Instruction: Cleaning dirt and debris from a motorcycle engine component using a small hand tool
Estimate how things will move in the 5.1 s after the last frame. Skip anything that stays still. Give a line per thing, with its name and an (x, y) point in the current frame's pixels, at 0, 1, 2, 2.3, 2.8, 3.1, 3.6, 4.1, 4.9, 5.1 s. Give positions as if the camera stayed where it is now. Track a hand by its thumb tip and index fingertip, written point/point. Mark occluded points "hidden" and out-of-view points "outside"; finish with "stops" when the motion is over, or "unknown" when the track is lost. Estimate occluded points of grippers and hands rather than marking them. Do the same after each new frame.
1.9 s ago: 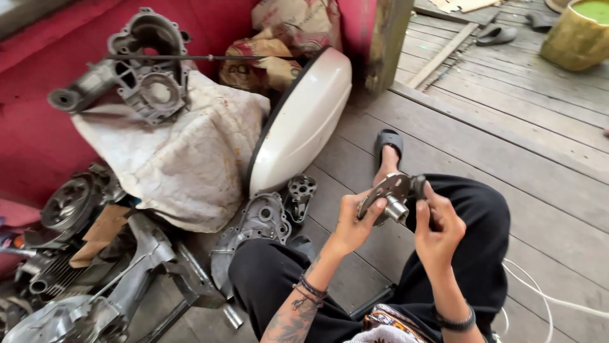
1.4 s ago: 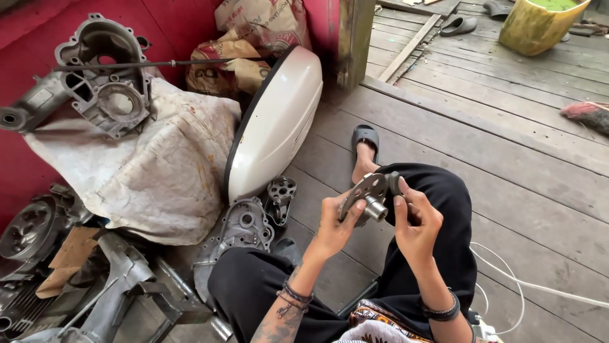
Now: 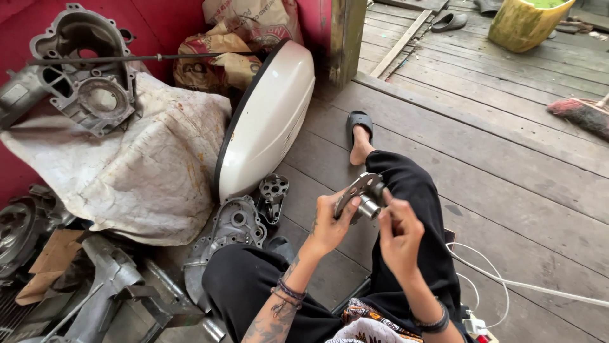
round metal clutch plate with hub: (360, 196) (360, 201) (359, 201) (365, 204) (368, 205) (368, 206) (367, 206) (369, 208) (362, 209) (364, 210)
small black cleaning brush: (385, 204) (389, 202) (415, 200) (414, 198) (419, 197) (419, 199) (413, 207) (424, 210) (415, 210) (418, 208)
left hand: (360, 193)/(354, 217) (361, 196)/(353, 217) (364, 204)/(361, 198) (368, 207)/(364, 206) (373, 208)/(367, 211) (377, 207)/(363, 217) (372, 202)/(372, 212) (371, 208)/(365, 213) (361, 208)/(361, 201) (357, 203)/(363, 205)
right hand: (383, 209)/(378, 208) (382, 202)/(379, 185) (385, 198)/(381, 201) (382, 200)/(378, 204) (389, 200)/(383, 206) (391, 199)/(383, 203) (389, 201)/(385, 204) (397, 194)/(391, 193) (387, 203)/(384, 210) (390, 198)/(386, 203)

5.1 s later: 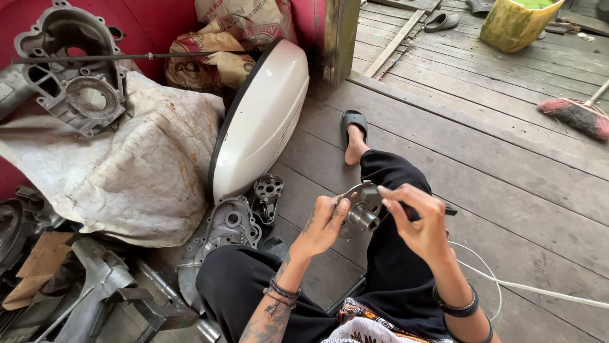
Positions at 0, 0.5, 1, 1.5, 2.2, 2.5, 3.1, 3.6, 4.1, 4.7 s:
round metal clutch plate with hub: (359, 208) (360, 209) (358, 203) (361, 207) (364, 208) (364, 210) (366, 218) (357, 202) (366, 197) (373, 192)
small black cleaning brush: (412, 205) (412, 205) (411, 203) (418, 201) (420, 203) (418, 203) (425, 197) (411, 233) (402, 223) (416, 173)
left hand: (352, 201)/(358, 203) (353, 199)/(359, 214) (352, 198)/(355, 201) (356, 196)/(353, 222) (359, 200)/(353, 224) (363, 203)/(352, 225) (365, 209)/(362, 217) (324, 180)/(346, 190) (346, 184)/(357, 177) (357, 202)/(362, 187)
right hand: (384, 195)/(381, 200) (386, 197)/(382, 201) (384, 192)/(380, 195) (393, 192)/(388, 191) (394, 194)/(389, 195) (393, 194)/(389, 197) (422, 196)/(419, 185) (404, 218)/(392, 215) (391, 211)/(385, 217) (401, 173)/(397, 177)

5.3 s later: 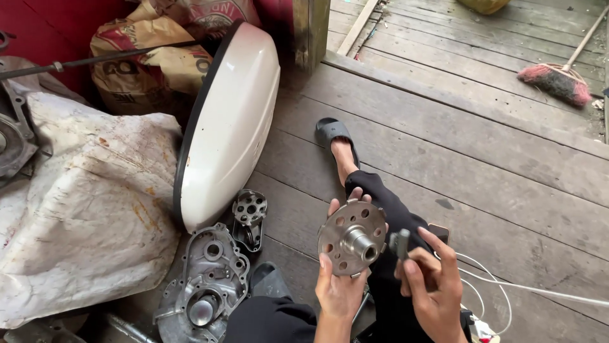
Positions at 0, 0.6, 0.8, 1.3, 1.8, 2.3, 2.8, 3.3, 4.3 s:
round metal clutch plate with hub: (353, 238) (355, 255) (351, 256) (354, 256) (358, 252) (351, 254) (341, 252) (350, 254) (359, 255)
small black cleaning brush: (402, 255) (402, 245) (393, 252) (390, 258) (395, 247) (396, 251) (388, 256) (398, 257) (414, 212)
left hand: (327, 255)/(338, 207) (329, 282)/(359, 224) (323, 284)/(355, 224) (324, 280)/(358, 224) (334, 281)/(360, 220) (325, 281)/(353, 223) (310, 275)/(340, 219) (317, 271)/(355, 222) (335, 264)/(367, 219)
right hand: (407, 265)/(422, 233) (389, 251)/(388, 235) (383, 254)/(381, 238) (381, 261)/(379, 243) (385, 248)/(383, 230) (385, 252)/(383, 239) (375, 257)/(371, 240) (379, 253)/(373, 240) (388, 228)/(385, 219)

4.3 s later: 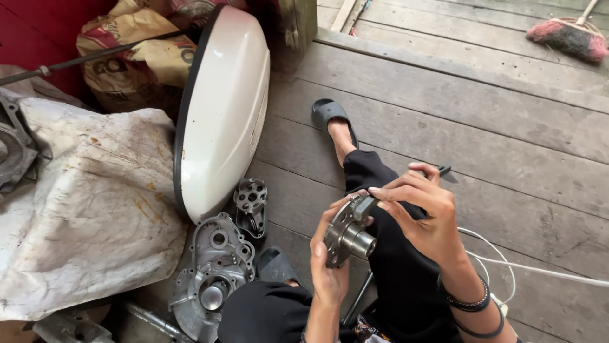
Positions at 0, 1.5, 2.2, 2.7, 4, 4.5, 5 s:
round metal clutch plate with hub: (346, 233) (349, 233) (335, 234) (343, 238) (332, 240) (339, 241) (333, 240)
small black cleaning brush: (402, 189) (420, 205) (371, 285) (372, 280) (370, 289) (368, 279) (368, 290)
left hand: (320, 243)/(355, 198) (312, 234)/(350, 180) (309, 237)/(330, 186) (306, 236)/(344, 196) (300, 234)/(330, 199) (308, 239)/(339, 201) (295, 233)/(327, 200)
right hand: (376, 206)/(372, 197) (418, 198)/(416, 181) (357, 293)/(359, 284) (355, 279)/(356, 267) (355, 290)/(353, 280) (351, 274)/(351, 264) (353, 289)/(350, 279)

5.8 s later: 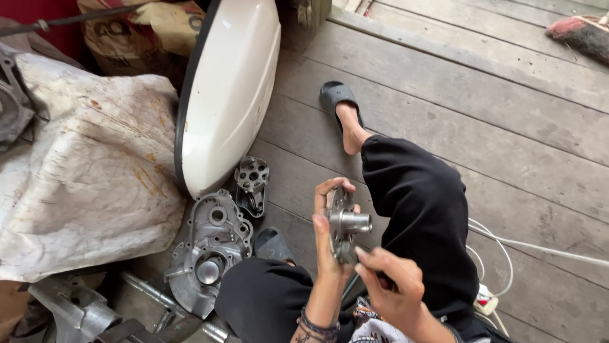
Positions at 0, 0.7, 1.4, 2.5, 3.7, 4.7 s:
round metal clutch plate with hub: (344, 224) (347, 221) (336, 221) (338, 226) (345, 215) (399, 204)
small black cleaning brush: (374, 272) (377, 268) (371, 268) (378, 269) (401, 212) (458, 145)
left hand: (316, 220)/(343, 183) (320, 220)/(349, 180) (300, 216)/(329, 182) (306, 224)/(334, 187) (330, 208)/(321, 175) (397, 269)/(369, 184)
right hand: (357, 266)/(358, 259) (359, 265)/(358, 255) (355, 267)/(355, 257) (360, 272)/(361, 264) (372, 224)/(373, 214) (431, 139)/(414, 149)

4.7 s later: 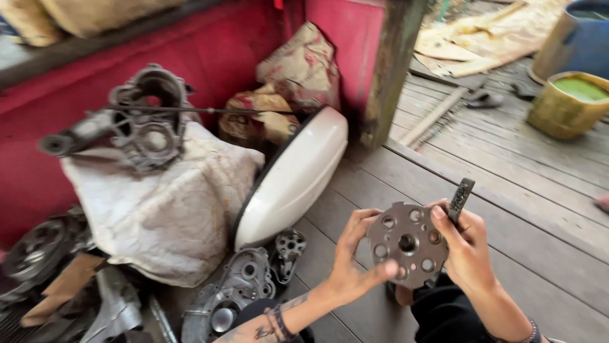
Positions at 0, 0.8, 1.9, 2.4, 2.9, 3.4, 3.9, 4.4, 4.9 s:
round metal clutch plate with hub: (407, 244) (395, 272) (388, 271) (389, 275) (401, 274) (377, 263) (379, 269) (360, 275) (360, 280)
small black cleaning brush: (451, 221) (454, 259) (437, 277) (445, 278) (463, 330) (433, 300) (445, 278) (430, 284) (409, 310)
left hand: (398, 266)/(390, 221) (358, 252)/(373, 266) (364, 258)/(385, 257) (360, 251)/(381, 244) (367, 244)/(388, 233) (355, 231)/(393, 225) (353, 244)/(399, 229) (325, 264)/(358, 239) (331, 278)/(359, 243)
right hand: (434, 213)/(423, 219) (433, 262)/(430, 258) (416, 290)/(422, 252) (421, 300)/(425, 240) (438, 286)/(443, 285) (416, 306)/(408, 272) (436, 284)/(440, 262) (415, 295)/(405, 285) (396, 320)/(402, 306)

